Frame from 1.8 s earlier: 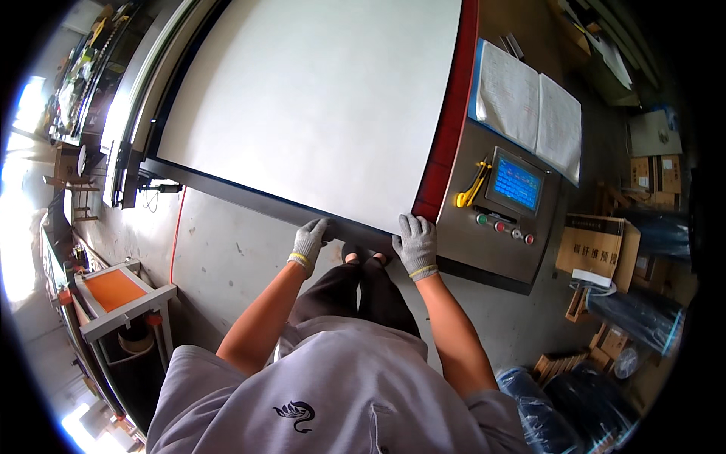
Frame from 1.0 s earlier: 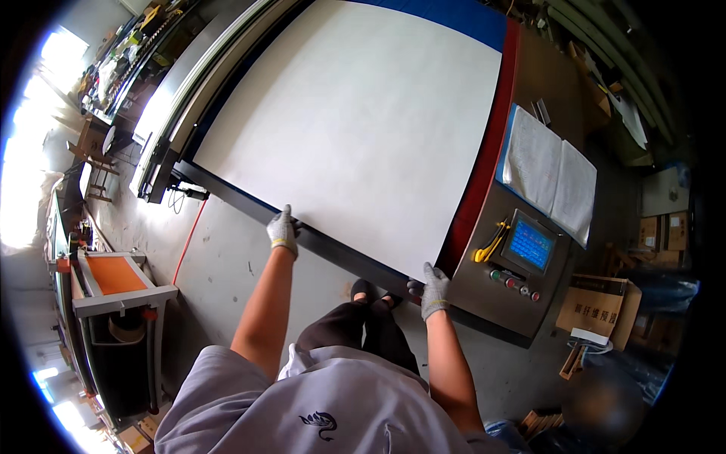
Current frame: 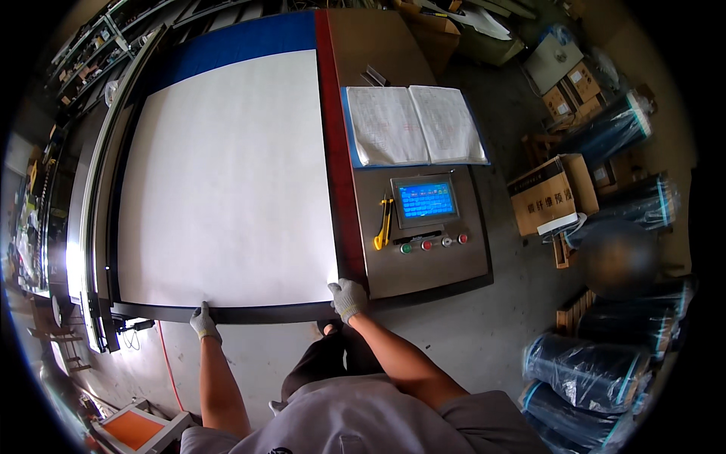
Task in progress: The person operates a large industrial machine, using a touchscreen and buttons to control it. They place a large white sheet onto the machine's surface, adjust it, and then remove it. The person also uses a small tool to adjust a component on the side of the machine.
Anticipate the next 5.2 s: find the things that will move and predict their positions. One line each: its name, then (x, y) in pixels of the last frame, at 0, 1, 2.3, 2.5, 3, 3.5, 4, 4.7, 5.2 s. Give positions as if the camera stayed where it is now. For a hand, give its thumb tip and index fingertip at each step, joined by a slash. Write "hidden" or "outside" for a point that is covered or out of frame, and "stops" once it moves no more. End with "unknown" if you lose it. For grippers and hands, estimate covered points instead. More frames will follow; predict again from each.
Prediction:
large white sheet: (213, 176) (231, 166) stops
left hand: (202, 299)/(206, 305) (217, 295)/(225, 309) (379, 239)/(378, 211) stops
right hand: (330, 283)/(336, 289) (433, 254)/(446, 242) (432, 259)/(442, 243) (441, 255)/(447, 241) (429, 210)/(431, 196) (436, 210)/(436, 198) (417, 214)/(416, 201) (433, 203)/(435, 192) (417, 212)/(416, 200)

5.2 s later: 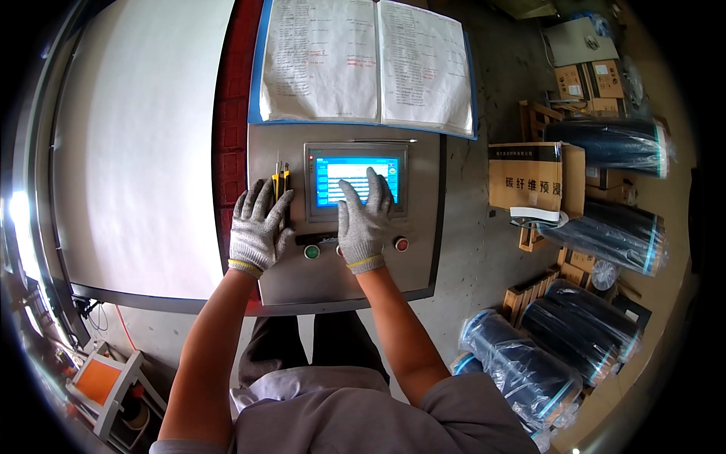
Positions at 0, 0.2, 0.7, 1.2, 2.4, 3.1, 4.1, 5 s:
right hand: (342, 201)/(344, 184) (338, 201)/(341, 182) (372, 202)/(379, 189) (354, 192)/(358, 173) (353, 208)/(354, 194) (408, 139)/(417, 140) (416, 169)/(416, 162) (366, 260)/(368, 249)

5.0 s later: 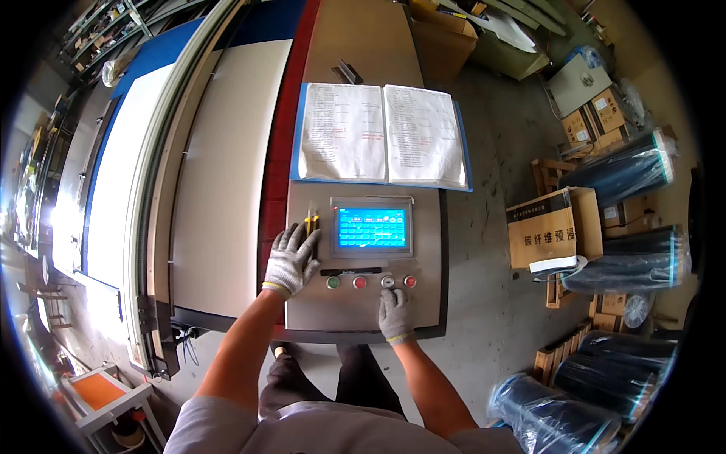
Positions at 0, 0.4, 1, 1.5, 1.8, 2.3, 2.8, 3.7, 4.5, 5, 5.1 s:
left hand: (318, 262)/(317, 231) (239, 332)/(228, 294) (143, 278)/(142, 258) (158, 294)/(142, 259) stops
right hand: (383, 301)/(384, 291) (384, 296)/(389, 291) (292, 310)/(279, 290) (285, 311)/(267, 293) (284, 312)/(267, 294) (289, 309)/(276, 291) (337, 289)/(346, 275) (341, 293)/(345, 273) (340, 293)/(345, 276) (341, 284)/(362, 274) (341, 284)/(362, 274)

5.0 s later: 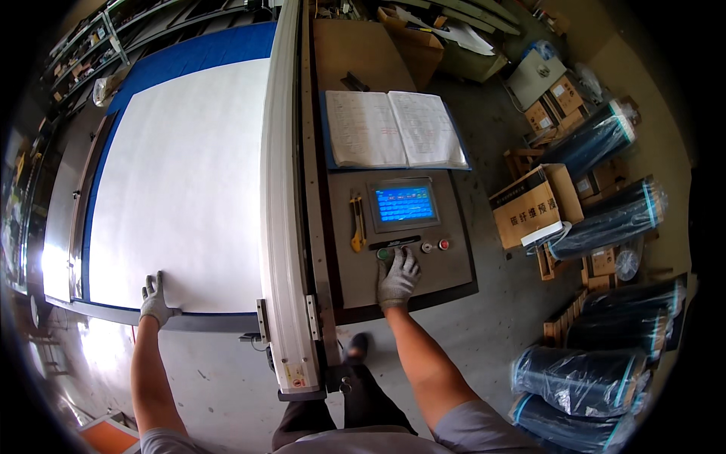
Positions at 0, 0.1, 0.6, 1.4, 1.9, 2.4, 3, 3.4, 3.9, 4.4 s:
right hand: (382, 262)/(400, 248) (381, 262)/(400, 248) (381, 261)/(398, 249) (382, 262)/(397, 250) (381, 261)/(397, 251) (382, 262)/(397, 251) (381, 260)/(397, 250) (382, 261)/(397, 250) (383, 261)/(397, 250) (314, 314)/(311, 290)

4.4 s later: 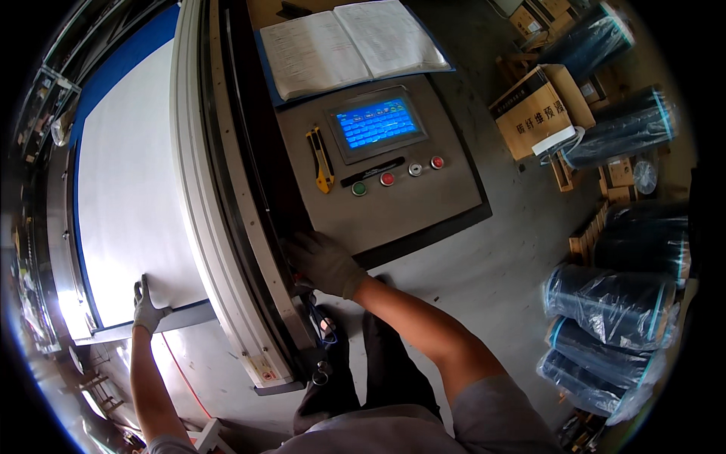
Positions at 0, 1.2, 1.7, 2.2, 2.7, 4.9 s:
right hand: (298, 278)/(287, 251) (302, 270)/(297, 255) (304, 271)/(298, 255) (302, 269)/(293, 250) (293, 268)/(284, 246) (288, 261)/(287, 242)

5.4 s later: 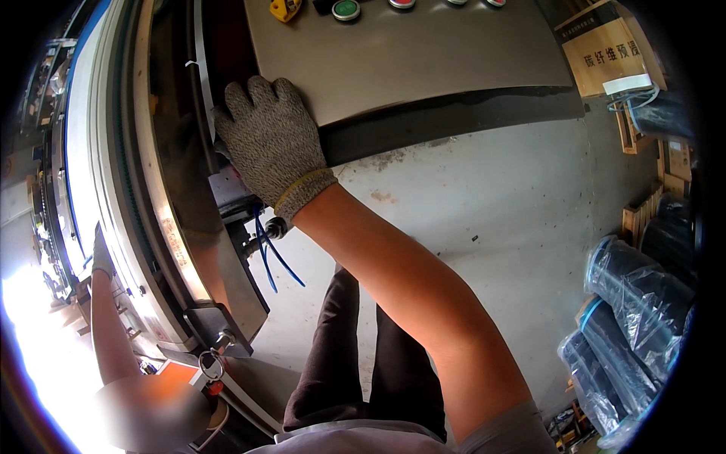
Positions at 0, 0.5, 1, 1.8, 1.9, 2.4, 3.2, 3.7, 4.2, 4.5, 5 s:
right hand: (231, 133)/(232, 114) (236, 153)/(226, 113) (235, 157)/(229, 130) (258, 155)/(246, 122) (258, 156)/(246, 123) (269, 154)/(252, 122) (255, 157)/(237, 123) (251, 160)/(236, 126) (260, 156)/(247, 122) (267, 144)/(249, 114) (74, 116)/(91, 79)

